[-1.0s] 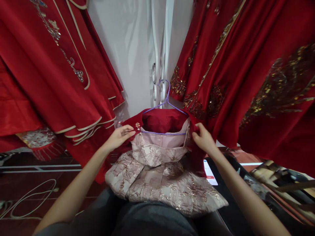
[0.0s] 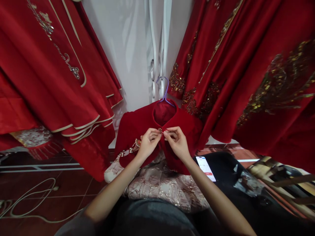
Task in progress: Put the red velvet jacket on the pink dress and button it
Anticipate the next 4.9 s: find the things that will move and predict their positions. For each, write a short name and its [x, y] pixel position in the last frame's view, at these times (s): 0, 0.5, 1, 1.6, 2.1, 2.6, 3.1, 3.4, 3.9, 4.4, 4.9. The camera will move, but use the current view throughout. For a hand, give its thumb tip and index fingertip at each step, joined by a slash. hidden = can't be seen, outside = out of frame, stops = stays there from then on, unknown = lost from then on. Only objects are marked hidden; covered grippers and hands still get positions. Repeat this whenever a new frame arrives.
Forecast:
red velvet jacket: [161, 130] [162, 130] [162, 130] [162, 130] [162, 130] [162, 134] [162, 138] [161, 140] [160, 147] [159, 152] [157, 149]
left hand: [162, 135]/[159, 133] [162, 137]/[159, 131] [161, 137]/[160, 133] [163, 134]/[162, 132] [164, 135]/[161, 132] [164, 139]/[164, 135] [164, 138]/[165, 136] [160, 135]/[160, 132] [165, 150]/[170, 150] [159, 157]/[161, 155] [143, 144]/[139, 142]
right hand: [165, 134]/[168, 131] [165, 132]/[167, 130] [166, 132]/[165, 130] [166, 132]/[165, 129] [166, 133]/[165, 130] [166, 136]/[167, 131] [166, 138]/[167, 132] [168, 151]/[167, 130] [173, 152]/[170, 143] [160, 163]/[162, 156] [159, 160]/[159, 156]

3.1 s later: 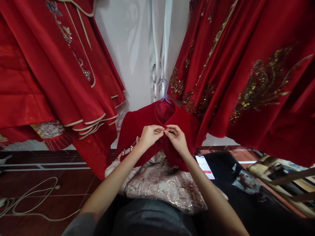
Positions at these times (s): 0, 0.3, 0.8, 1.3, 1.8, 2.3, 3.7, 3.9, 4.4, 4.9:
red velvet jacket: [162, 129] [162, 130] [161, 135] [159, 138] stops
left hand: [164, 133]/[165, 131] [161, 130]/[160, 128] [165, 142]/[170, 144] [160, 148]/[161, 148] [145, 139]/[142, 138] [144, 136]/[145, 137] [145, 163]/[146, 161] [147, 164]/[147, 161] [147, 162]/[148, 159] [137, 155]/[138, 151]
right hand: [166, 132]/[167, 127] [167, 144]/[167, 125] [172, 144]/[169, 137] [160, 155]/[162, 149] [160, 152]/[159, 149] [148, 139]/[147, 136] [161, 162]/[161, 158] [154, 163]/[156, 159] [150, 159]/[150, 158] [163, 148]/[162, 146]

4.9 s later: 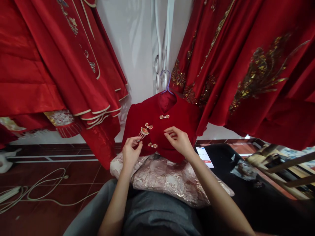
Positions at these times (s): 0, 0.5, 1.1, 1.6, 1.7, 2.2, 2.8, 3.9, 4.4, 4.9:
red velvet jacket: [160, 127] [161, 126] [161, 126] [161, 127] [161, 128] [162, 129] [164, 128] [163, 105] [166, 104] [164, 109]
left hand: [141, 142]/[142, 139] [152, 148]/[151, 147] [154, 148]/[152, 148] [153, 142]/[151, 142] [150, 134]/[150, 135] [152, 128]/[152, 128] [164, 120]/[166, 118] [140, 111]/[139, 96] [133, 105]/[135, 99] [133, 112]/[130, 113]
right hand: [165, 135]/[164, 133] [156, 148]/[156, 145] [156, 148]/[155, 147] [157, 149]/[158, 147] [161, 151]/[161, 149] [164, 151]/[164, 148] [172, 157]/[172, 154] [174, 109]/[182, 107] [185, 105]/[191, 104] [193, 99]/[195, 108]

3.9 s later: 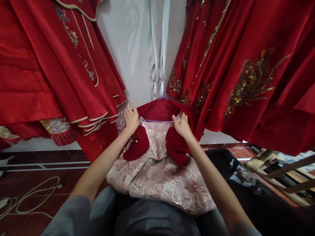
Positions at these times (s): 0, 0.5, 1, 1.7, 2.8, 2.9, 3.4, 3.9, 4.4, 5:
red velvet jacket: [159, 115] [163, 113] [160, 118] [126, 142] stops
pink brocade dress: [158, 168] [158, 168] [158, 168] [162, 164] [165, 170] [166, 170] [164, 169] [165, 169] [165, 167] [162, 165]
left hand: [138, 117]/[137, 103] [131, 112]/[133, 106] [131, 119]/[128, 119] [133, 113]/[134, 115] [165, 133]/[166, 134] [165, 134]/[165, 136] [162, 134]/[162, 136] [167, 134]/[167, 137] [143, 117]/[145, 117] [128, 115]/[130, 116]
right hand: [171, 115]/[180, 113] [182, 112]/[188, 110] [190, 106]/[192, 114] [194, 112]/[193, 113] [197, 124]/[196, 125] [204, 125]/[204, 126] [212, 125]/[213, 125] [204, 113]/[204, 113] [190, 108]/[189, 108] [189, 108]/[189, 108]

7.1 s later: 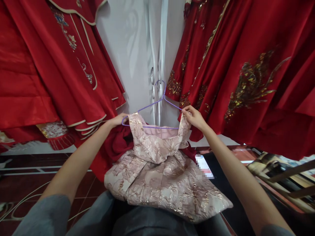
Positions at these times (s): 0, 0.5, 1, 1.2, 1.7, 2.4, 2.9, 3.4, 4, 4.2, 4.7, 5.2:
red velvet jacket: [130, 141] [149, 117] [155, 116] [157, 116] [161, 117] [163, 120] [159, 125] [161, 130] stops
pink brocade dress: [160, 167] [160, 167] [160, 165] [160, 165] [161, 185] stops
purple wire hanger: [163, 110] [163, 110] [162, 110] [162, 111] [163, 100] stops
right hand: [183, 111]/[184, 112] [180, 104]/[180, 121] [174, 107]/[173, 118] [178, 110]/[178, 110] [195, 115]/[190, 108] [200, 126]/[194, 122] [163, 143]/[164, 132] [167, 140]/[168, 126] [165, 137]/[166, 124] [166, 131]/[165, 123] [165, 130]/[167, 127] [165, 128]/[166, 125]

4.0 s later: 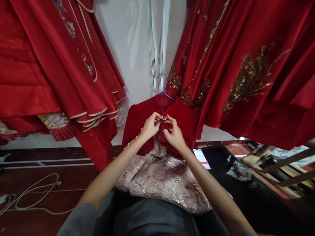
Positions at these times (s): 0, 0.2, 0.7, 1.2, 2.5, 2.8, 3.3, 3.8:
left hand: [160, 123]/[162, 119] [159, 124]/[162, 121] [158, 121]/[159, 118] [159, 121]/[161, 117] [163, 120]/[163, 120] [163, 121]/[164, 121] [163, 129]/[165, 122] [165, 129]/[163, 123]
right hand: [165, 129]/[167, 116] [166, 122]/[166, 115] [166, 122]/[167, 119] [166, 120]/[166, 117] [164, 118]/[165, 115] [164, 120]/[166, 117] [162, 136]/[166, 119] [172, 135]/[173, 119]

